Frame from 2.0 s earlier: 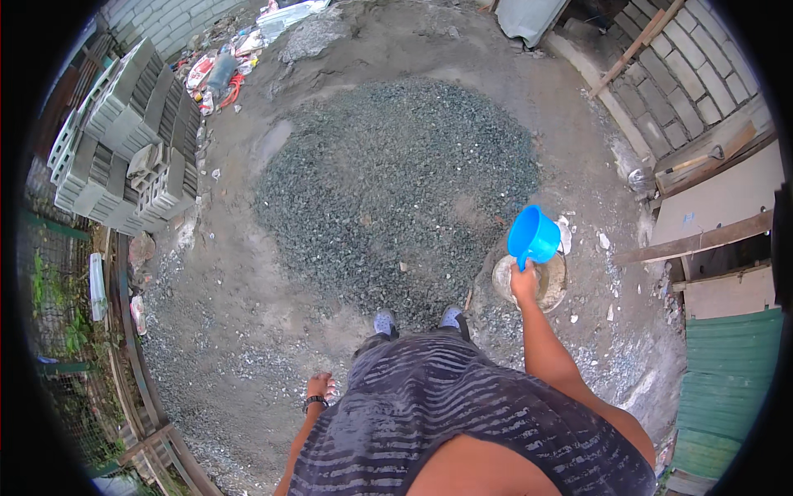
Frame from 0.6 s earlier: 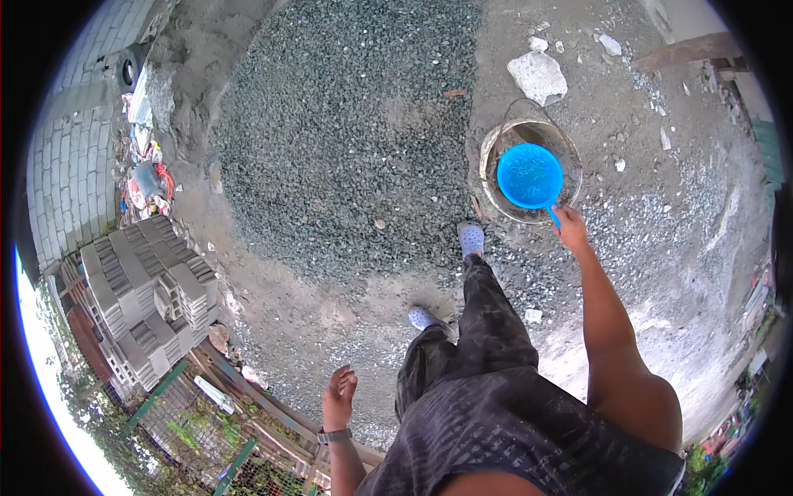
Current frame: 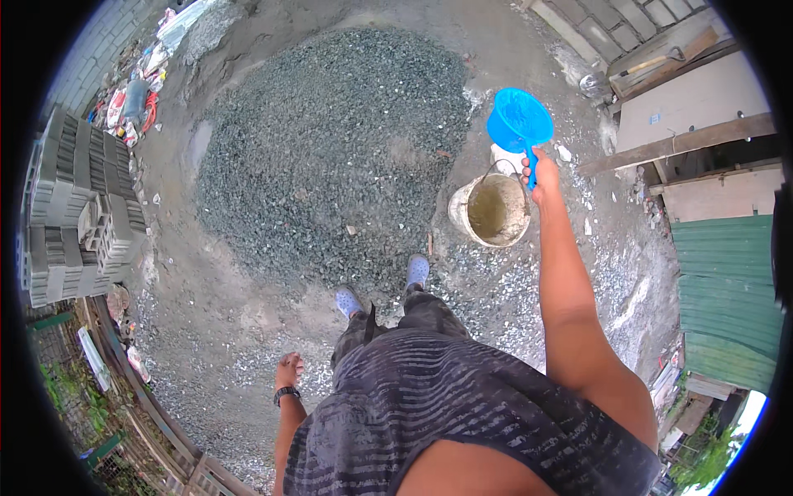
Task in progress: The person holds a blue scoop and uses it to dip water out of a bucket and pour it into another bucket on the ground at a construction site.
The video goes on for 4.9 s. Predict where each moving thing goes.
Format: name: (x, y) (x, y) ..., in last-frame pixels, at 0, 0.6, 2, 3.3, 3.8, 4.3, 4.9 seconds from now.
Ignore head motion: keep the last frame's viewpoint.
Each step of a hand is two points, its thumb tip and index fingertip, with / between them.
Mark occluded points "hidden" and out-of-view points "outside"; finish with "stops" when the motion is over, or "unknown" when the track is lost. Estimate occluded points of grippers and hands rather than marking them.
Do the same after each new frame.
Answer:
blue plastic scoop: (519, 123) (429, 244) (441, 236) (506, 160) (450, 167) (369, 165) (367, 212)
left hand: (296, 353)/(298, 355) (267, 332)/(270, 333) outside (328, 379)/(328, 378) (359, 404)/(360, 404) (377, 405)/(378, 404) (321, 385)/(325, 383)
right hand: (534, 148)/(529, 153) (460, 252)/(454, 257) (457, 254)/(455, 260) (516, 183)/(515, 184) (463, 193)/(467, 187) (396, 195)/(399, 180) (391, 236)/(392, 225)

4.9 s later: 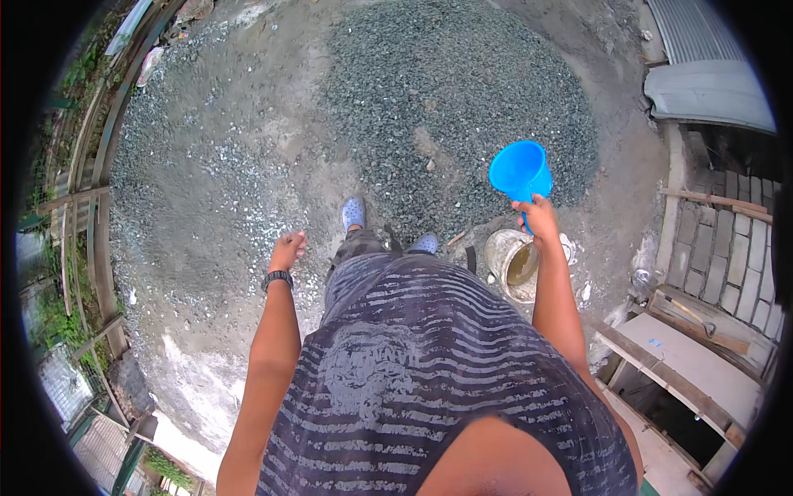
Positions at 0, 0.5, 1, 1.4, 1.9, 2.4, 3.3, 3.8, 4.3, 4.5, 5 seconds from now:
blue plastic scoop: (520, 172) (513, 129) (500, 169) (496, 109) (492, 131) (486, 78) (560, 291) (526, 270) (521, 255) (535, 266) (534, 246)
left hand: (302, 235)/(302, 237) (270, 211)/(272, 214) (273, 208)/(274, 212) (268, 214)/(269, 217) (272, 229)/(275, 233) (278, 224)/(280, 229) (309, 192)/(305, 194) (391, 224)/(382, 210) (431, 226)/(423, 209) (427, 222)/(418, 207) (318, 233)/(310, 232)
right hand: (518, 203)/(520, 198) (506, 166)/(509, 162) (489, 201)/(496, 197) (482, 152)/(492, 146) (490, 166)/(494, 159) (474, 127)/(486, 111) (553, 301)/(546, 305) (522, 282)/(520, 282) (522, 271)/(516, 276) (540, 290)/(530, 296) (543, 278)/(539, 291)

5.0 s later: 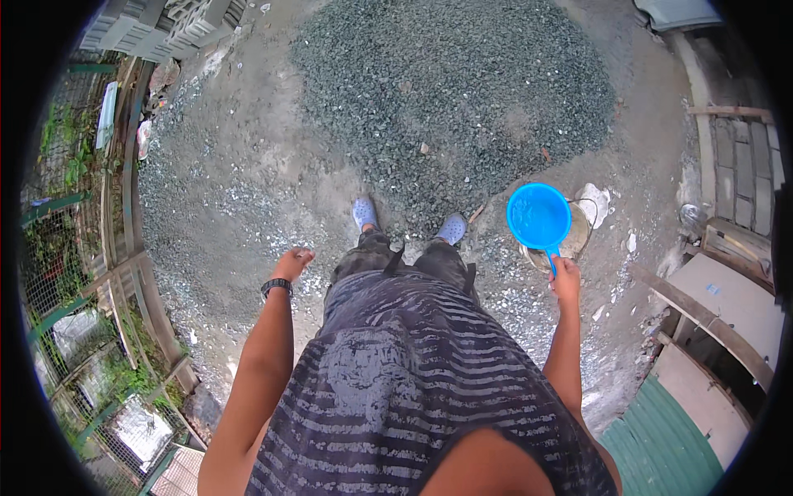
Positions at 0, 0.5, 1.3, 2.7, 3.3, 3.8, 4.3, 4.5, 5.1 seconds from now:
blue plastic scoop: (539, 218) (450, 120) (424, 144) (434, 212) (440, 190) (394, 154) (383, 105) (397, 174) (359, 78)
left hand: (312, 253)/(309, 252) (271, 234)/(274, 237) (262, 220)/(267, 222) (275, 240)/(280, 242) (271, 233)/(275, 235) (270, 234)/(274, 237) (275, 250)/(279, 252) (276, 244)/(281, 247) (269, 235)/(274, 237)
right hand: (555, 255)/(553, 270) (487, 169)/(491, 183) (456, 186)/(460, 196) (461, 248)/(465, 257) (470, 243)/(475, 249) (414, 173)/(422, 177) (417, 147)/(424, 151) (422, 199)/(425, 202) (392, 117)/(399, 117)

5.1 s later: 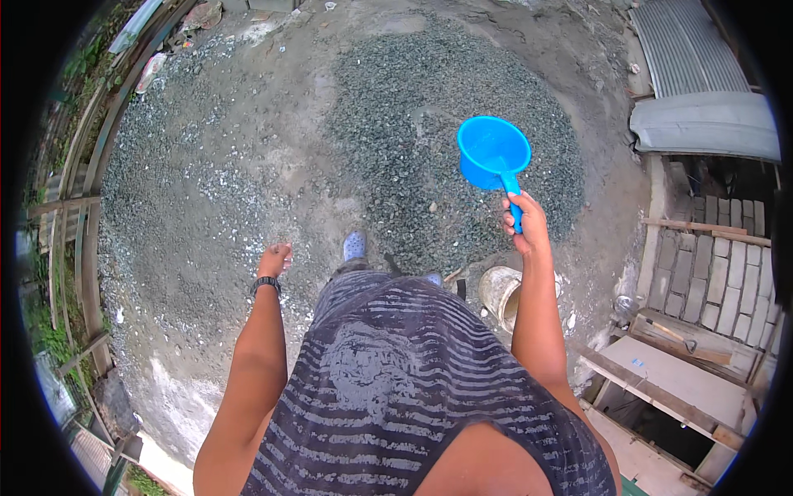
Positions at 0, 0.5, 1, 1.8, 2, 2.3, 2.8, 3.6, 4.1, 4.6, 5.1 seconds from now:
blue plastic scoop: (493, 154) (468, 251) (518, 103) (465, 222) (492, 145) (610, 86) (525, 308) (525, 305) (509, 292) (534, 316) (504, 295)
left hand: (289, 245)/(289, 248) (290, 251)/(290, 254) (288, 246)/(287, 247) (285, 241)/(285, 243) (285, 238)/(285, 239) (287, 272)/(289, 277) (296, 253)/(294, 256) (394, 275)/(383, 262) (444, 295)/(437, 280) (365, 324)/(354, 313) (232, 355)/(233, 353)
right hand: (510, 197)/(511, 198) (479, 272)/(480, 272) (500, 135)/(507, 132) (459, 245)/(460, 243) (475, 177)/(484, 169) (558, 120)/(573, 117) (507, 322)/(510, 323) (518, 313)/(515, 316) (510, 301)/(502, 304) (533, 340)/(521, 343) (509, 323)/(495, 322)

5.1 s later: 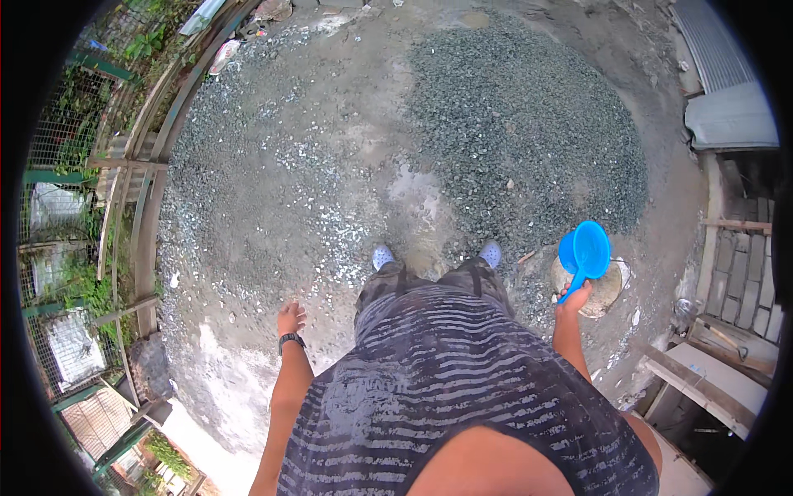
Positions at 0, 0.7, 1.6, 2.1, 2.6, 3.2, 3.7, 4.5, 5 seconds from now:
blue plastic scoop: (585, 252) (461, 108) (433, 43) (455, 36) (470, 16) (466, 34) (483, 8) (464, 15) outside
left hand: (299, 301)/(300, 302) (237, 239)/(241, 243) (224, 56)/(226, 62) (245, 39)/(244, 47) outside/(279, 6) outside outside/(279, 4) stops
right hand: (589, 281)/(576, 281) (474, 141)/(461, 151) (434, 60)/(423, 66) (453, 46)/(440, 51) (466, 25)/(456, 28) (463, 38)/(451, 44) (482, 15)/(473, 18) (469, 19)/(460, 21) outside

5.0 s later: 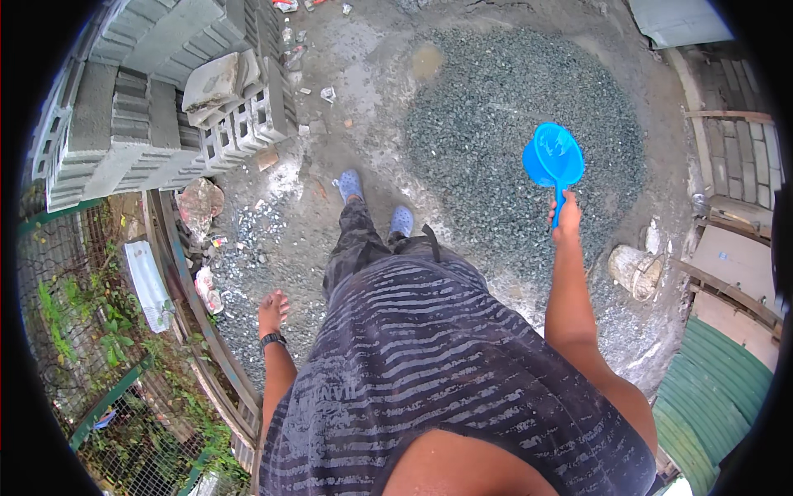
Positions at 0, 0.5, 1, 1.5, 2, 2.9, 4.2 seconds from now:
blue plastic scoop: (553, 157) (519, 199) (559, 135) (516, 216) (541, 132) (496, 185) (508, 153)
left hand: (278, 291)/(281, 293) (281, 295)/(283, 298) (283, 267)/(286, 268) (260, 194)/(264, 197) (243, 186)/(248, 189) (256, 147)/(260, 152) (260, 144)/(263, 149)
right hand: (566, 192)/(558, 198) (533, 212)/(527, 218) (573, 170)/(566, 177) (529, 245)/(520, 252) (559, 159)/(554, 166) (509, 201)/(505, 206) (520, 164)/(516, 168)

